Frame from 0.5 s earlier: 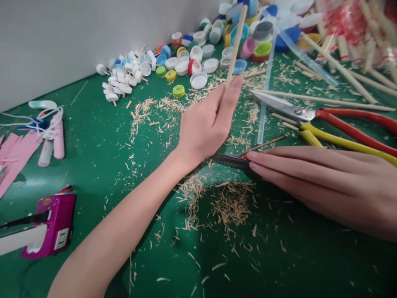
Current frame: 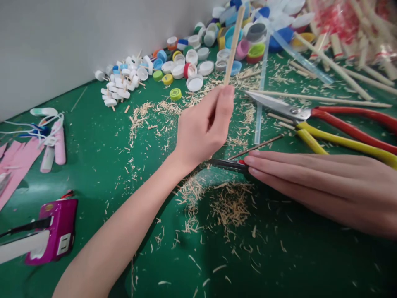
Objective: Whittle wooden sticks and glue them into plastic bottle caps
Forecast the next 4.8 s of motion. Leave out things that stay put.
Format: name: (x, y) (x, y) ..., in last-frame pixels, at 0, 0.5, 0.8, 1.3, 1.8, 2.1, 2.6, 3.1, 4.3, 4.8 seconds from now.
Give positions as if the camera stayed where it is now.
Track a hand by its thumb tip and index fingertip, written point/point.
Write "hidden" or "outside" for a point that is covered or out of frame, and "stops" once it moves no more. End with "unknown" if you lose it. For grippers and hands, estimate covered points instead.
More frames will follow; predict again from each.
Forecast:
left hand: (236, 96)/(233, 112) (238, 96)/(228, 116) (237, 94)/(229, 114) (243, 96)/(228, 118) (237, 94)/(225, 116) (239, 94)/(223, 119) (246, 95)/(223, 121) (249, 94)/(220, 123) (250, 101)/(221, 122) (250, 97)/(221, 123)

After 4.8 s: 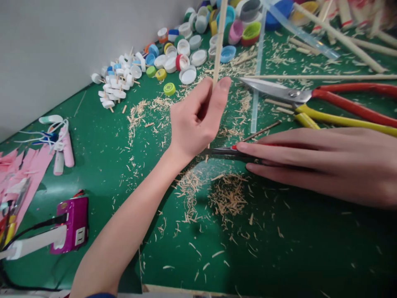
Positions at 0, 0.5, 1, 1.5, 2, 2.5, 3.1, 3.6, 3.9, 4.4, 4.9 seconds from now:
red utility knife: (256, 157) (255, 163) (274, 150) (270, 156) (278, 156) (265, 155) (252, 160) (250, 157) (251, 155) (261, 153) (261, 150)
left hand: (233, 86)/(211, 115) (231, 87)/(214, 115) (230, 91)/(217, 115) (225, 89)/(222, 110) (223, 91)/(220, 110) (226, 92)/(221, 109) (225, 93)/(231, 98) (226, 92)/(227, 106) (229, 89)/(225, 108) (227, 84)/(222, 110) (226, 80)/(218, 111)
right hand: (307, 168)/(249, 154) (297, 172)/(249, 176) (306, 174)/(247, 166) (304, 170)/(251, 169) (293, 172)/(244, 165) (306, 171)/(251, 170) (300, 177)/(251, 172) (293, 168)/(246, 169) (297, 169)/(243, 164) (295, 162)/(245, 162) (290, 163)/(244, 161)

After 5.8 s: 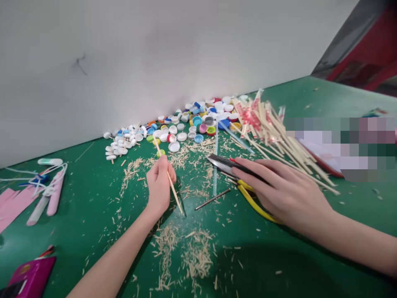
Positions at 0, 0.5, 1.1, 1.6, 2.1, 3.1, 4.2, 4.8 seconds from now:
wooden stick: (168, 175) (172, 174) (194, 174) (202, 169) (203, 174) stops
red utility knife: (239, 167) (250, 162) stops
lime green bottle cap: (161, 153) (161, 153) (161, 153) (159, 154) (161, 161) (174, 161) (208, 207) (208, 205)
thin metal rod: (213, 199) (213, 199) (213, 199) (213, 199) (213, 199) (215, 201) (224, 204) (209, 202)
left hand: (164, 155)/(168, 177) (177, 160)/(182, 175) (199, 166)/(205, 177) (169, 154)/(167, 155) (167, 162)/(165, 159) (178, 163)/(179, 154) (209, 212)/(210, 202) (208, 213)/(208, 200)
right hand: (250, 183)/(233, 171) (240, 198)/(223, 183) (244, 194)/(244, 198) (242, 187)/(246, 193) (239, 191)/(246, 195) (234, 201)/(222, 196) (239, 204)/(231, 204) (224, 200)/(221, 203)

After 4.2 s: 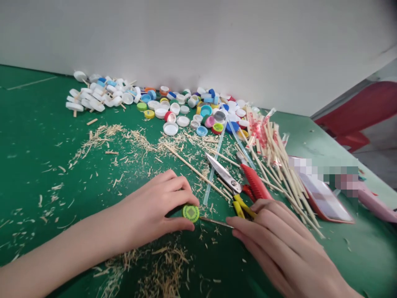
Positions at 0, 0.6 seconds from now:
thin metal rod: (223, 223) (206, 217)
right hand: (244, 230)/(231, 226) (237, 225)/(219, 220)

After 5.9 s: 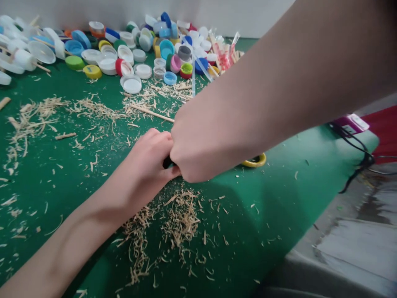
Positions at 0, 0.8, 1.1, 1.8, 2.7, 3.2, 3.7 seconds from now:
lime green bottle cap: hidden (185, 161) (197, 150) (231, 173) (241, 183) (213, 154) (216, 158)

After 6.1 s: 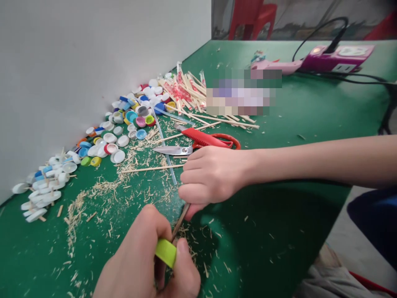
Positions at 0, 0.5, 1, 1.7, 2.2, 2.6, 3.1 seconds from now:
wooden stick: (156, 168) (156, 168) (156, 168) (155, 166) (188, 132) (244, 168) (245, 169)
lime green bottle cap: hidden hidden hidden (135, 208) (156, 203) (168, 200) (168, 201)
thin metal rod: (182, 218) (172, 130) hidden hidden hidden hidden hidden
right hand: (181, 218)/(199, 193) (177, 133)/(189, 139) (179, 145)/(187, 146) (176, 161)/(180, 162) (175, 166)/(182, 162) (181, 192)/(173, 203) (180, 195)/(179, 200)

